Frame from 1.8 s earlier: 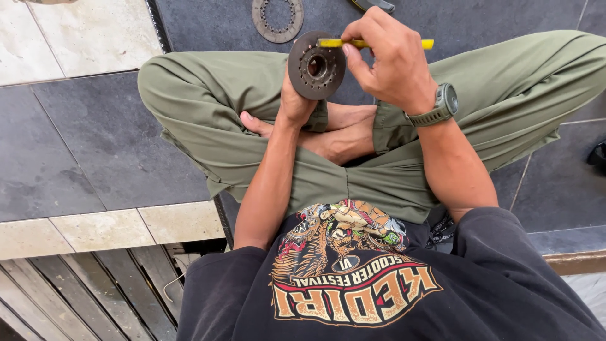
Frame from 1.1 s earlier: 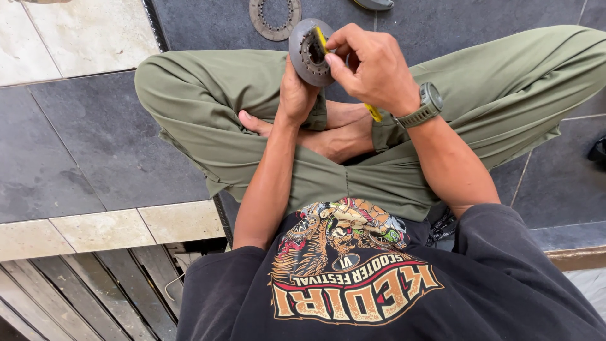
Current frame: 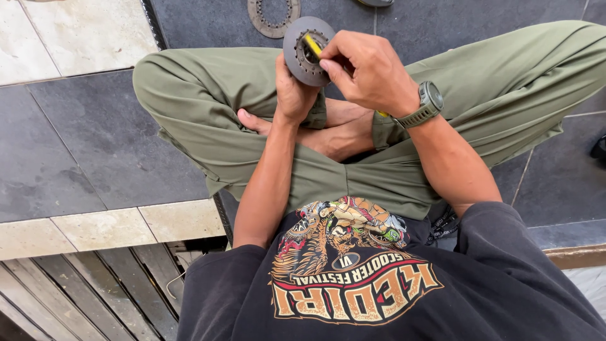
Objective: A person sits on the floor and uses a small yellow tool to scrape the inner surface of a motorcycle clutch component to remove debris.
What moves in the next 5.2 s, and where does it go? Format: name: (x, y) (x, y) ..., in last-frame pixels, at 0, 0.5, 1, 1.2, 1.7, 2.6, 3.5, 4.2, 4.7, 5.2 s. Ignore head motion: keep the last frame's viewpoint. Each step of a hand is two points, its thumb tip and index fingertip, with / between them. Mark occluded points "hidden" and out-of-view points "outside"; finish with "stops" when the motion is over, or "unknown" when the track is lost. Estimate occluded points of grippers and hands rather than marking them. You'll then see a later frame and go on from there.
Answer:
left hand: (289, 52)/(315, 45) (290, 52)/(312, 42) (289, 52)/(311, 41) (290, 52)/(311, 41) (289, 54)/(310, 41) (289, 52)/(313, 44) (289, 51)/(313, 43) (291, 51)/(315, 44) (288, 45)/(313, 27) (297, 47)/(313, 28)

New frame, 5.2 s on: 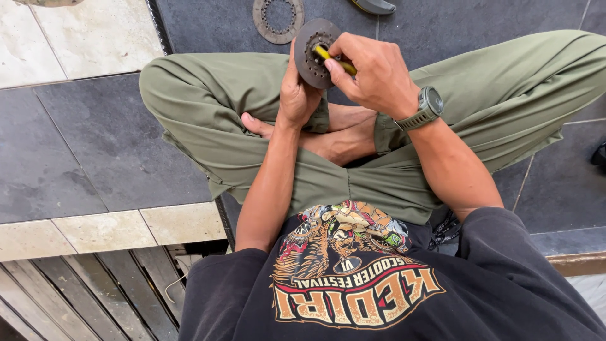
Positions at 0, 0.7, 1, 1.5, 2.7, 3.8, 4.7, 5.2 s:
small yellow brush: (325, 55) (326, 50) (338, 25) (329, 36) (328, 43) (328, 45) (341, 35) (325, 45)
left hand: (300, 52)/(316, 33) (303, 55)/(312, 34) (304, 58)/(306, 28) (309, 62)/(304, 27) (311, 59)/(312, 32) (303, 53)/(317, 33) (303, 54)/(322, 42) (302, 56)/(323, 47)
right hand: (332, 62)/(336, 55) (333, 60)/(336, 54) (347, 40)/(344, 30) (341, 50)/(343, 46) (339, 55)/(342, 51) (340, 55)/(341, 50) (351, 43)/(349, 29) (339, 53)/(332, 43)

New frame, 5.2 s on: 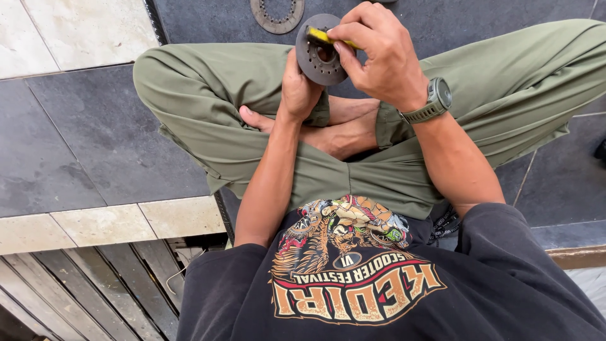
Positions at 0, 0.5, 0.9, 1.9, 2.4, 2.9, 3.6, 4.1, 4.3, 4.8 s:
left hand: (302, 48)/(323, 38) (312, 59)/(318, 46) (310, 57)/(320, 43) (301, 55)/(321, 54) (306, 55)/(322, 34) (310, 50)/(327, 24) (308, 50)/(326, 30) (311, 49)/(328, 29) (324, 70)/(317, 48) (310, 64)/(314, 60)
right hand: (340, 45)/(333, 35) (341, 44)/(337, 36) (340, 50)/(336, 43) (342, 50)/(340, 40) (343, 50)/(340, 37) (346, 50)/(340, 35) (343, 52)/(340, 40) (344, 52)/(341, 40) (339, 53)/(335, 39) (334, 57)/(331, 45)

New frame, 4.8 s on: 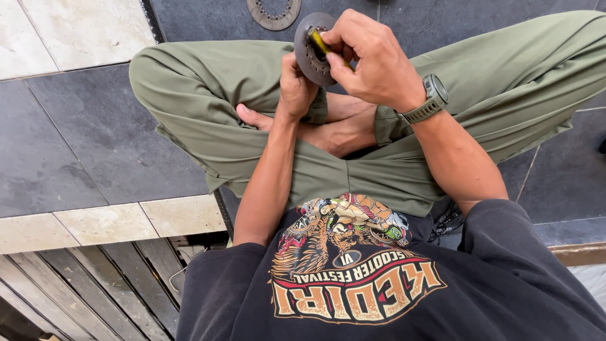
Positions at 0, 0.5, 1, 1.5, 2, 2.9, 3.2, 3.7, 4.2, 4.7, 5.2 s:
left hand: (310, 62)/(313, 58) (313, 63)/(313, 51) (300, 56)/(313, 47) (299, 54)/(315, 45) (305, 58)/(313, 50) (300, 57)/(312, 41) (300, 55)/(314, 46) (296, 51)/(318, 40) (294, 48)/(317, 38) stops
right hand: (333, 55)/(329, 43) (331, 57)/(328, 46) (333, 55)/(329, 44) (333, 56)/(331, 44) (334, 56)/(330, 45) (331, 56)/(328, 45) (334, 57)/(330, 45) (333, 58)/(327, 47) (335, 53)/(330, 40) (330, 61)/(320, 51) (333, 52)/(327, 40)

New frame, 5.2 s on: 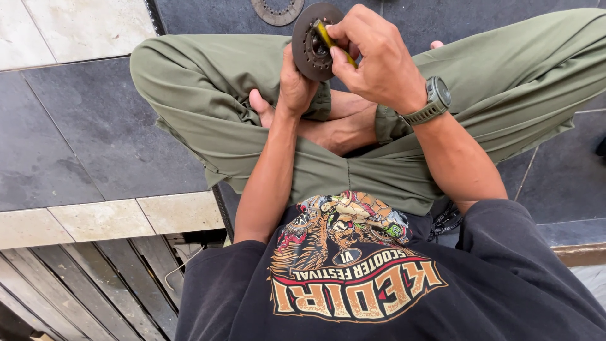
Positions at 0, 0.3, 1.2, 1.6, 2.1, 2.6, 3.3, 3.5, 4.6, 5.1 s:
small yellow brush: (327, 37) (320, 47) (325, 36) (324, 50) (328, 44) (338, 28) (329, 43) (333, 33) (333, 28) (322, 46)
left hand: (296, 44)/(321, 38) (297, 44)/(322, 33) (301, 49)/(317, 41) (301, 55)/(314, 47) (302, 55)/(314, 47) (297, 49)/(316, 46) (299, 48)/(322, 39) (299, 45)/(317, 17) (295, 47)/(318, 44) (295, 45)/(323, 37)
right hand: (337, 50)/(331, 38) (329, 58)/(321, 47) (337, 52)/(330, 36) (334, 58)/(324, 45) (338, 53)/(329, 38) (348, 41)/(341, 25) (341, 53)/(330, 39) (347, 45)/(336, 29) (347, 41)/(339, 24) (336, 57)/(327, 44)

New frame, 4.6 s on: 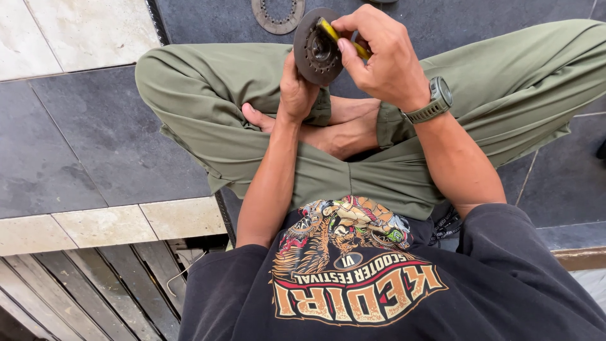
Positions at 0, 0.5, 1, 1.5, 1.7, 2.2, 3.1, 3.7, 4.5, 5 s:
round metal clutch hub: (319, 46) (317, 48) (319, 47) (313, 48) (312, 52) (313, 53) (311, 53) (325, 60) (303, 49) (303, 49)
small yellow brush: (332, 33) (321, 50) (336, 35) (327, 66) (336, 68) (334, 76) (368, 44) (352, 34) (354, 46) (357, 53)
left hand: (296, 51)/(318, 48) (296, 49)/(323, 41) (294, 49)/(320, 48) (291, 53)/(313, 41) (290, 56)/(309, 41) (295, 57)/(312, 42) (284, 52)/(305, 38) (308, 65)/(320, 60) (277, 52)/(300, 34) (278, 51)/(298, 34)
right hand: (345, 45)/(337, 29) (335, 61)/(326, 48) (347, 45)/(341, 30) (340, 71)/(331, 64) (349, 71)/(340, 65) (346, 75)/(337, 71) (362, 45)/(360, 37) (355, 42)/(353, 29) (356, 50)/(355, 39) (350, 59)/(346, 47)

